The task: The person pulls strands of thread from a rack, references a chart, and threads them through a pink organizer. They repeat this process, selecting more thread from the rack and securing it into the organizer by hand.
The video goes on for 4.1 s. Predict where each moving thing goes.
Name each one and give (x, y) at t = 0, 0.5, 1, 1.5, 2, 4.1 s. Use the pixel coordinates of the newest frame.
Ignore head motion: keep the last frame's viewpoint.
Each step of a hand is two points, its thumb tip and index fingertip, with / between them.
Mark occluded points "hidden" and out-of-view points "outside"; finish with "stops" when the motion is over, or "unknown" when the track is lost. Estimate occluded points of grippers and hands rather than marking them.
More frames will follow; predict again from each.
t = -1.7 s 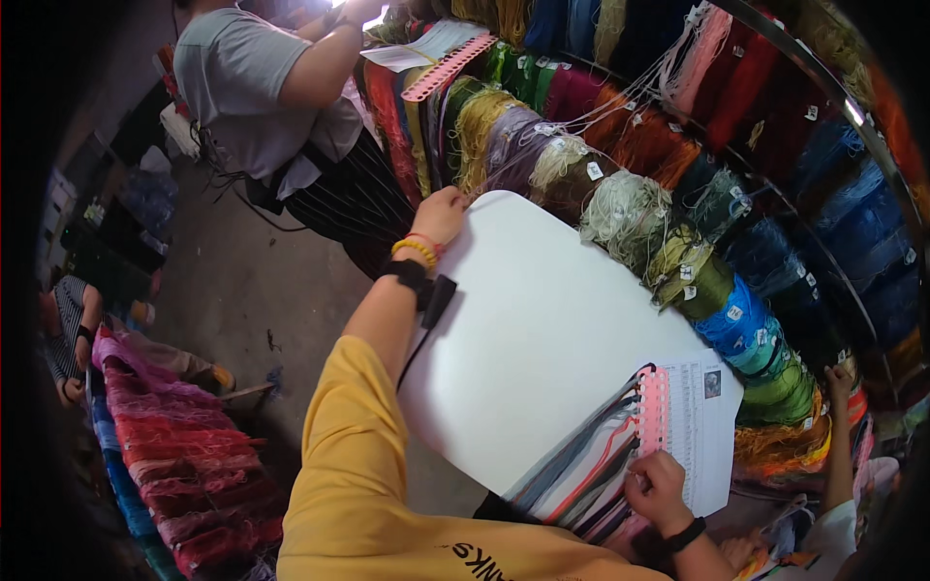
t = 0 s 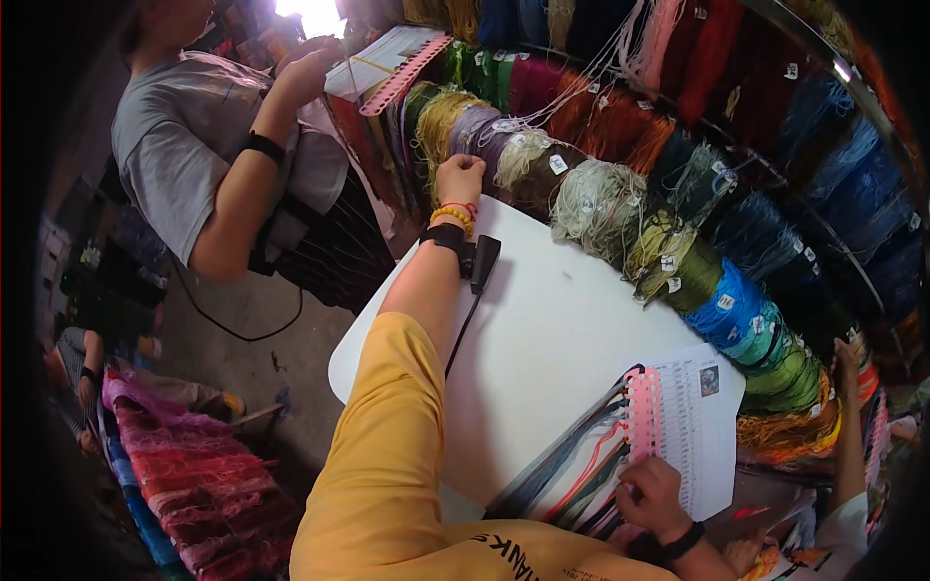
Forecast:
lavender thread strands: (474, 148) (475, 149) (476, 146) (478, 147) (478, 145) (539, 579)
left hand: (483, 164)/(477, 162) (476, 158)/(478, 160) (476, 158)/(477, 162) (480, 156)/(482, 160) (473, 153)/(477, 156) outside

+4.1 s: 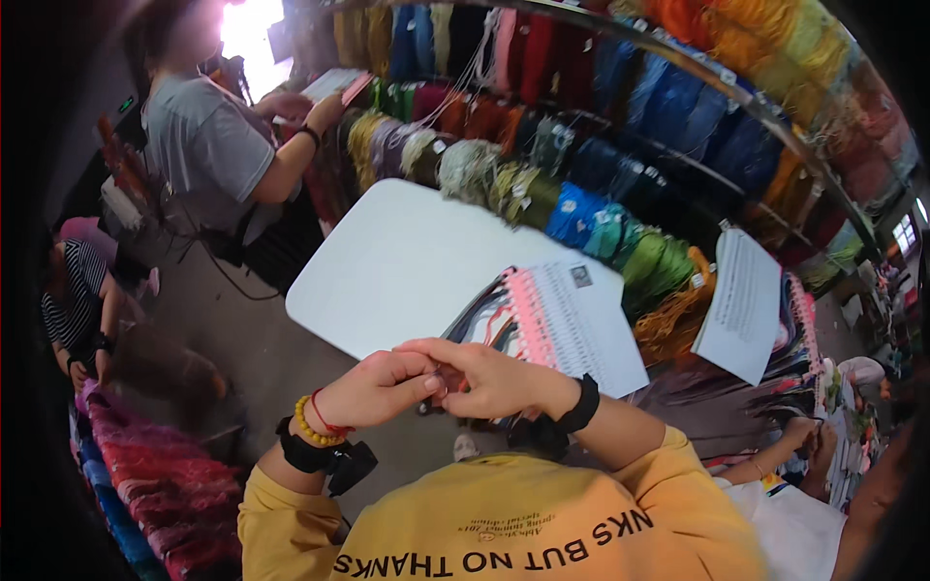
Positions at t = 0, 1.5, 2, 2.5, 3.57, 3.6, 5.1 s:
pink thread organizer: (530, 328) (530, 328) (532, 345) (525, 337) (520, 326) (520, 326) (504, 332)
lavender thread strands: (442, 382) (597, 348) (547, 424) (541, 415) (534, 408) stops
left hand: (439, 383)/(440, 395) (479, 337)/(479, 338) (535, 423)/(536, 423) (539, 416)/(536, 417) (533, 405)/(536, 404) (533, 404)/(536, 404) (494, 408)/(516, 405)
right hand: (444, 400)/(405, 353) (878, 237)/(864, 217) (563, 405)/(561, 406) (549, 411)/(547, 408) (540, 400)/(546, 395) (540, 399)/(545, 394) (547, 391)/(549, 393)

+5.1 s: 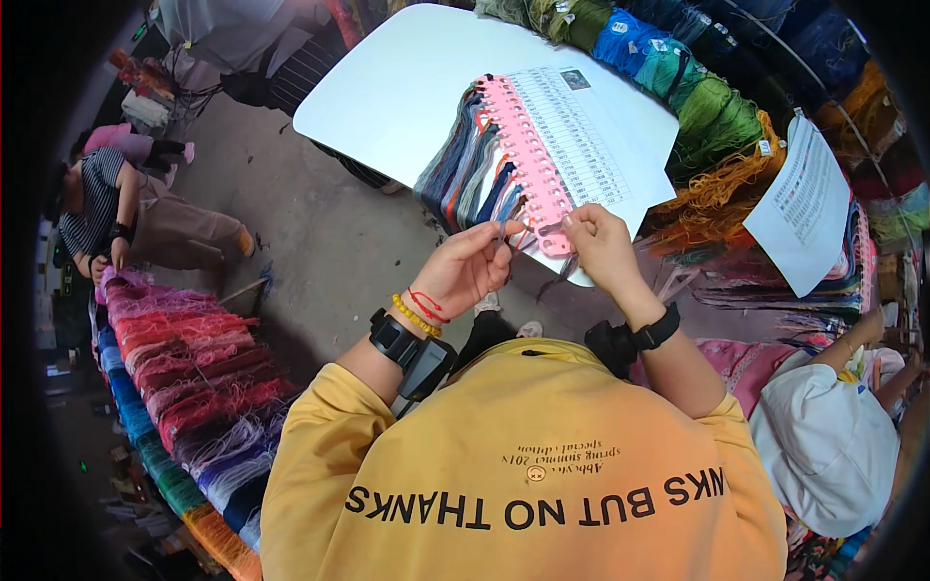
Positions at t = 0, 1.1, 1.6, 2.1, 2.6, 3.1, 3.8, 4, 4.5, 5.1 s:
pink thread organizer: (529, 161) (530, 180) (522, 161) (510, 151) (482, 164) (502, 169) (507, 167) (515, 160) stops
printed paper chart: (587, 144) (587, 144) (587, 144) (587, 144) (574, 184) (584, 181) (585, 176) (588, 176) stops
lavender thread strands: (530, 231) (518, 257) (435, 261) (412, 282) (456, 236) (456, 236) hidden hidden hidden hidden
left hand: (487, 226)/(518, 230) (519, 262)/(524, 266) (356, 249)/(353, 282) (329, 263)/(328, 260) (475, 248)/(477, 254) (491, 252)/(486, 264) (488, 249)/(475, 259) (491, 238)/(475, 243) (462, 229)/(442, 241) (416, 175)/(406, 180)
right hand: (563, 224)/(567, 229) (552, 243)/(557, 248) (548, 222)/(554, 237) (535, 222)/(538, 235) (579, 240)/(576, 215) (569, 245)/(570, 211) (562, 239)/(569, 210) (560, 235)/(570, 208) (560, 235)/(571, 205) (566, 233)/(582, 200)

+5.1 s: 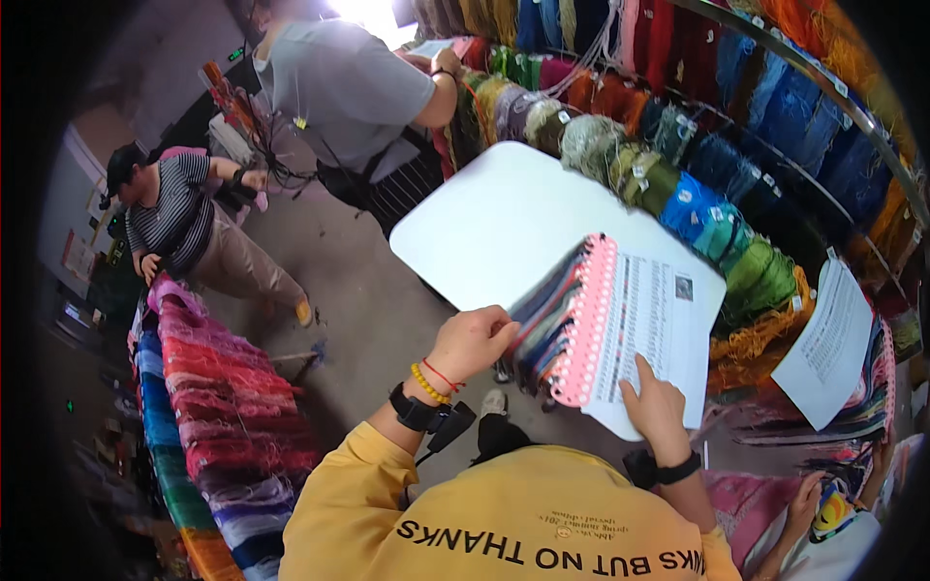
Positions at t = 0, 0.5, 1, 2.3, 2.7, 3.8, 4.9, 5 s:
pink thread organizer: (587, 322) (587, 322) (598, 303) (611, 315) (617, 310) (616, 312) (602, 311) (603, 313)
printed paper chart: (652, 346) (650, 324) (648, 306) stops
left hand: (515, 327)/(503, 328) (484, 185)/(482, 188) (470, 130)/(465, 127) (451, 114)/(450, 114) (509, 66)/(510, 65) (648, 132)/(653, 136) (642, 140)/(642, 140) (650, 146)/(649, 146)
right hand: (626, 386)/(642, 358) (623, 360)/(637, 345) (569, 311)/(575, 302) (586, 333)/(586, 330) (589, 326)/(591, 323) (593, 330)/(592, 325) (576, 322)/(580, 319) (578, 323)/(583, 320)

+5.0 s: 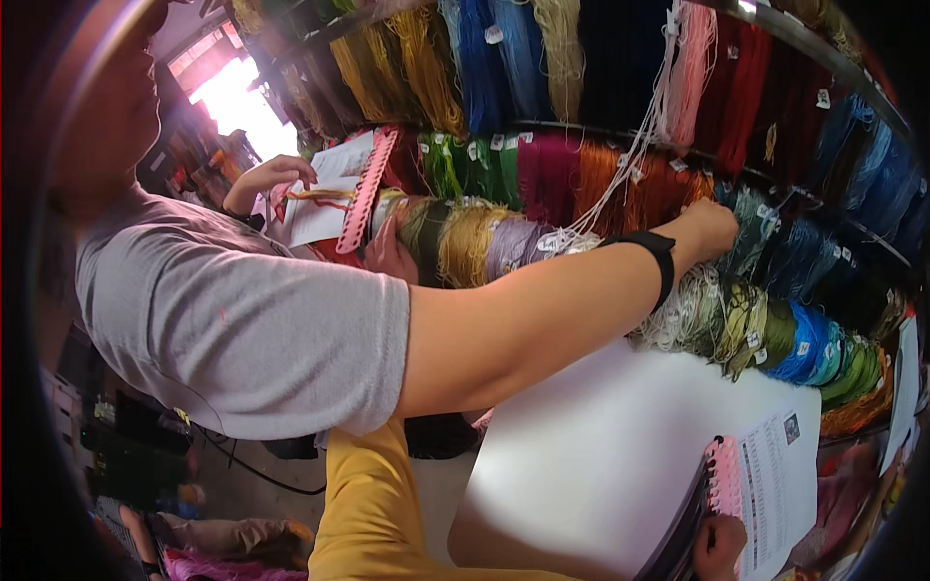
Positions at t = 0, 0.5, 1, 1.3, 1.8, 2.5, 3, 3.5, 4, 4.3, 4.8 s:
pale gray-green thread strands: hidden hidden hidden hidden (379, 216) (378, 222) (378, 220) (378, 222) (376, 229) (379, 240) (427, 338)
left hand: (707, 245)/(702, 242) (716, 246)/(712, 237) (707, 228)/(702, 224) (599, 115)/(589, 103) (370, 228)/(370, 230) (371, 231)/(373, 234) (381, 234)/(378, 236) (371, 233)/(373, 235) (375, 244)/(377, 248) (388, 268)/(389, 270) (452, 447)/(452, 446)

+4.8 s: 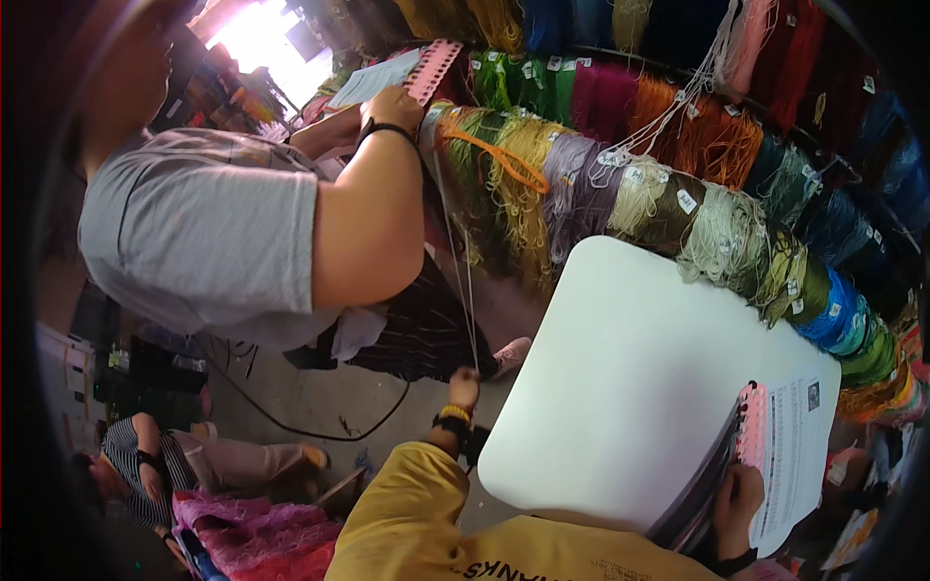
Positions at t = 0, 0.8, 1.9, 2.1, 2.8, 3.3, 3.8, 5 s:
pink thread organizer: (751, 444) (744, 464) stops
pale gray-green thread strands: (459, 261) (553, 490) (575, 478) (586, 462) (715, 452) (695, 451) (691, 454) (737, 509)
single pale thread strand: hidden hidden hidden hidden (433, 165) (426, 140) (424, 144) (722, 559)
left hand: (476, 376)/(475, 375) (518, 522)/(560, 472) (559, 474)/(585, 462) (571, 464)/(596, 445) (452, 221)/(455, 218) (425, 154)/(420, 153) (420, 153)/(417, 154) (724, 516)/(731, 504)
right hand: (733, 477)/(732, 475) (589, 495)/(587, 482) (591, 486)/(581, 482) (591, 481)/(586, 474) (794, 383)/(790, 397) (729, 393)/(728, 404) (726, 400)/(726, 407) (746, 509)/(722, 509)

